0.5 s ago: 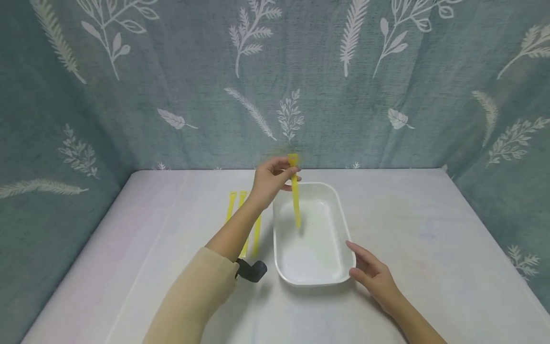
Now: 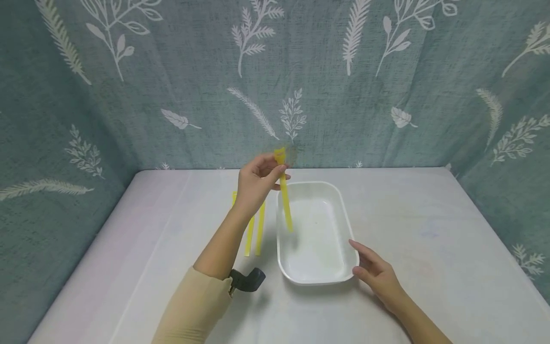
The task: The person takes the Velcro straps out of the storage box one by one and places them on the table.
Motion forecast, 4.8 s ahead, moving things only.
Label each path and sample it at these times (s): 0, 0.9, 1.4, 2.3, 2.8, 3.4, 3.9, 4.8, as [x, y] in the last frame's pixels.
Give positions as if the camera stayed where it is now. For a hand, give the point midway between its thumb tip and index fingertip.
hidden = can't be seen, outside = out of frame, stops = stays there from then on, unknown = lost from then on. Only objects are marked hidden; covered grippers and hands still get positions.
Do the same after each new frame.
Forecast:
yellow Velcro strap: [284, 191] [225, 217] [194, 215] [199, 222] [204, 228] [213, 222] stops
left hand: [279, 165] [215, 196] [186, 195] [192, 198] [200, 197] [205, 193] [211, 197] [212, 199]

